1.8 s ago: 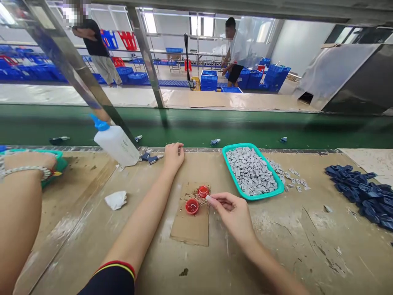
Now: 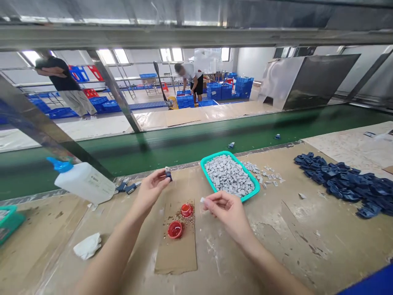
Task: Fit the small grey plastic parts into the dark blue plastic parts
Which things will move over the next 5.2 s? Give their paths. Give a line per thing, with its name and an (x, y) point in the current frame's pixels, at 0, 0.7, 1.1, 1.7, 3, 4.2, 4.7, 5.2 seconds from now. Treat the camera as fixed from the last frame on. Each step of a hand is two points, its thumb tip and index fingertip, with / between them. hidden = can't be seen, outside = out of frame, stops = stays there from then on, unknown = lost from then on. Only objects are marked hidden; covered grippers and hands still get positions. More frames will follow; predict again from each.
dark blue plastic part with grey tip: (168, 174) (177, 221) (184, 219) (155, 166) (130, 172) (130, 172) hidden hidden
dark blue plastic part with grey tip: (232, 145) (232, 145) (232, 145) (232, 145) (232, 145) (162, 155) (176, 209) (183, 215)
small grey plastic part: (203, 200) (188, 222) (191, 224) hidden hidden hidden hidden hidden
small grey plastic part: hidden hidden hidden hidden (189, 211) (193, 204) (196, 210) (197, 217)
left hand: (170, 177)/(169, 169) (187, 227)/(178, 220) (193, 232)/(188, 217) (156, 171)/(156, 162) (166, 168)/(162, 155) (172, 157)/(170, 154) (186, 211)/(187, 202) (193, 219)/(194, 208)
right hand: (204, 201)/(205, 204) (189, 221)/(193, 222) (189, 224)/(191, 218) (225, 193)/(223, 192) (188, 212)/(193, 211) (195, 204)/(199, 207) (198, 211)/(201, 212) (195, 216)/(201, 215)

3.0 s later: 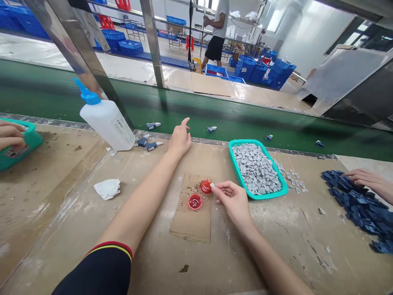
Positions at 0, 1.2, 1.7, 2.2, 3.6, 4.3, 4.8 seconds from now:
dark blue plastic part with grey tip: (212, 129) (194, 121) (221, 183) (233, 194) hidden (182, 123) (182, 123)
dark blue plastic part with grey tip: (269, 138) (269, 138) (269, 138) (269, 138) (269, 138) (208, 145) (194, 162)
small grey plastic part: (212, 186) (228, 183) (235, 191) (231, 197) hidden hidden hidden
left hand: (189, 134)/(189, 119) (201, 125)/(198, 121) (222, 188)/(219, 178) (226, 198)/(227, 187) (194, 126)/(195, 116) (200, 144)/(199, 140) (190, 163)/(186, 157)
right hand: (213, 187)/(215, 187) (233, 184)/(230, 187) (240, 193)/(238, 195) (233, 197)/(233, 197) (250, 167)/(246, 167) (221, 184)/(219, 186) (213, 185)/(213, 187)

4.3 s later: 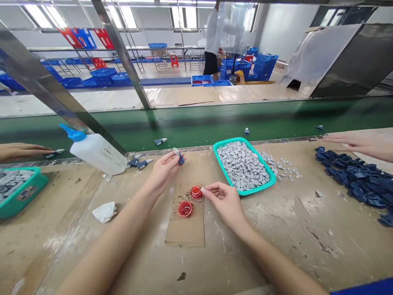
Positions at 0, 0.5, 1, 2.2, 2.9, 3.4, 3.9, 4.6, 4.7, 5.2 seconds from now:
dark blue plastic part with grey tip: (179, 157) (166, 175) (180, 185) (173, 159) (155, 142) (155, 142) (155, 142) (155, 142) (155, 142) hidden
dark blue plastic part with grey tip: (247, 131) (247, 131) (247, 131) (247, 131) (247, 131) (247, 131) (187, 137) (173, 187) (174, 187) (188, 197)
left hand: (180, 156)/(182, 151) (171, 175)/(170, 170) (187, 188)/(182, 180) (177, 166)/(172, 149) (185, 147)/(187, 141) (186, 145)/(185, 140) (189, 140)/(189, 136) (177, 193)/(169, 186) (177, 192)/(170, 186) (188, 202)/(181, 196)
right hand: (203, 190)/(204, 191) (196, 192)/(200, 193) (201, 189)/(203, 191) (234, 174)/(231, 173) (237, 170)/(230, 164) (207, 193)/(210, 198) (200, 193)/(202, 195) (199, 191)/(201, 193) (199, 190)/(201, 193) (195, 198)/(199, 201)

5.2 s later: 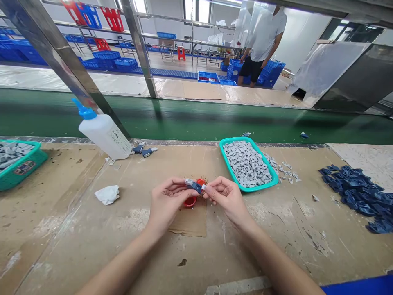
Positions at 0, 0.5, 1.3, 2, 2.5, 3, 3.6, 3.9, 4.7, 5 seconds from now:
dark blue plastic part with grey tip: (195, 186) (202, 194) (176, 137) (164, 135) (164, 135) (164, 135) (164, 135) (164, 135) hidden hidden
dark blue plastic part with grey tip: (246, 134) (246, 134) (246, 134) (221, 128) (188, 140) (175, 162) (184, 169) (185, 171) (196, 184) (198, 188)
small grey plastic part: (204, 187) (205, 197) hidden hidden hidden hidden hidden hidden hidden hidden
small grey plastic part: hidden hidden hidden hidden hidden hidden (204, 181) (204, 182) (201, 185) (201, 190)
left hand: (197, 191)/(189, 184) (200, 198)/(198, 194) (179, 142)/(180, 133) (216, 134)/(215, 130) (186, 146)/(185, 138) (177, 165)/(175, 158) (186, 173)/(181, 164) (187, 176)/(181, 169) (197, 190)/(194, 182) (200, 193)/(200, 183)
right hand: (205, 187)/(206, 190) (204, 196)/(206, 192) (241, 172)/(240, 174) (239, 166)/(241, 170) (247, 166)/(251, 173) (236, 177)/(228, 172) (207, 180)/(207, 184) (206, 180)/(207, 184) (203, 183)/(204, 188) (200, 190)/(204, 183)

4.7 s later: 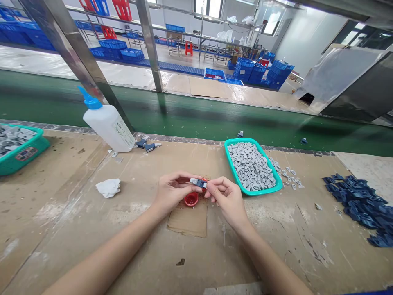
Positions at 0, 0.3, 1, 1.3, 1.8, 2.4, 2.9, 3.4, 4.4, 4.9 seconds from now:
dark blue plastic part with grey tip: (198, 183) (199, 187) (177, 128) (183, 123) (167, 123) stops
dark blue plastic part with grey tip: (241, 134) (241, 134) (241, 134) (241, 134) (222, 127) (177, 161) (179, 168) (192, 180) (198, 186) (173, 130)
small grey plastic part: hidden hidden hidden hidden hidden (220, 180) (207, 182) (207, 184) (212, 191) hidden
left hand: (201, 190)/(198, 181) (204, 194)/(204, 183) (185, 132)/(190, 123) (196, 125)/(198, 119) (215, 129)/(212, 125) (178, 164)/(174, 157) (184, 173)/(176, 164) (197, 184)/(191, 177) (211, 197)/(210, 183) (184, 135)/(189, 127)
right hand: (208, 184)/(208, 188) (205, 190)/(208, 184) (244, 172)/(244, 172) (249, 171)/(247, 169) (251, 168)/(249, 170) (223, 178)/(222, 180) (207, 181)/(209, 185) (210, 185)/(211, 188) (214, 190)/(213, 193) (250, 169)/(248, 170)

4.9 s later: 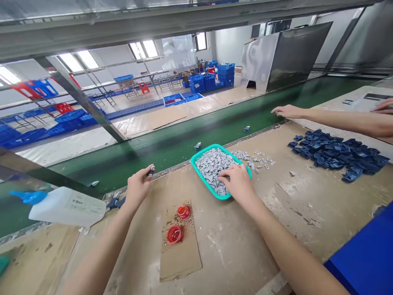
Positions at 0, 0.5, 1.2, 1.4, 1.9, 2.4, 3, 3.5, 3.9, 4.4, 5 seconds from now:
dark blue plastic part with grey tip: (197, 146) (197, 146) (142, 193) (139, 220) (154, 222) (167, 225) (169, 212) (156, 166) (139, 175) stops
dark blue plastic part with grey tip: (247, 129) (247, 129) (247, 129) (247, 129) (247, 129) (247, 129) (247, 129) (247, 129) (195, 148) (169, 161) (158, 213)
small grey plastic part: hidden hidden (186, 210) (184, 213) (182, 214) (178, 224) (172, 216) hidden hidden hidden hidden
left hand: (151, 177)/(155, 166) (182, 149)/(179, 144) (155, 195)/(152, 183) (152, 218)/(145, 210) (165, 221)/(159, 215) (176, 229)/(171, 220) (174, 222)/(172, 203) (157, 170)/(157, 161) (193, 149)/(189, 145) (173, 164)/(171, 161) (141, 193)/(142, 186)
right hand: (221, 177)/(221, 179) (213, 175)/(211, 175) (187, 211)/(189, 211) (184, 214)/(188, 215) (183, 215)/(186, 216) (179, 226)/(184, 224) (203, 193)/(204, 189) (215, 179)/(215, 177) (221, 177)/(218, 178) (230, 176)/(224, 175) (217, 177)/(213, 176)

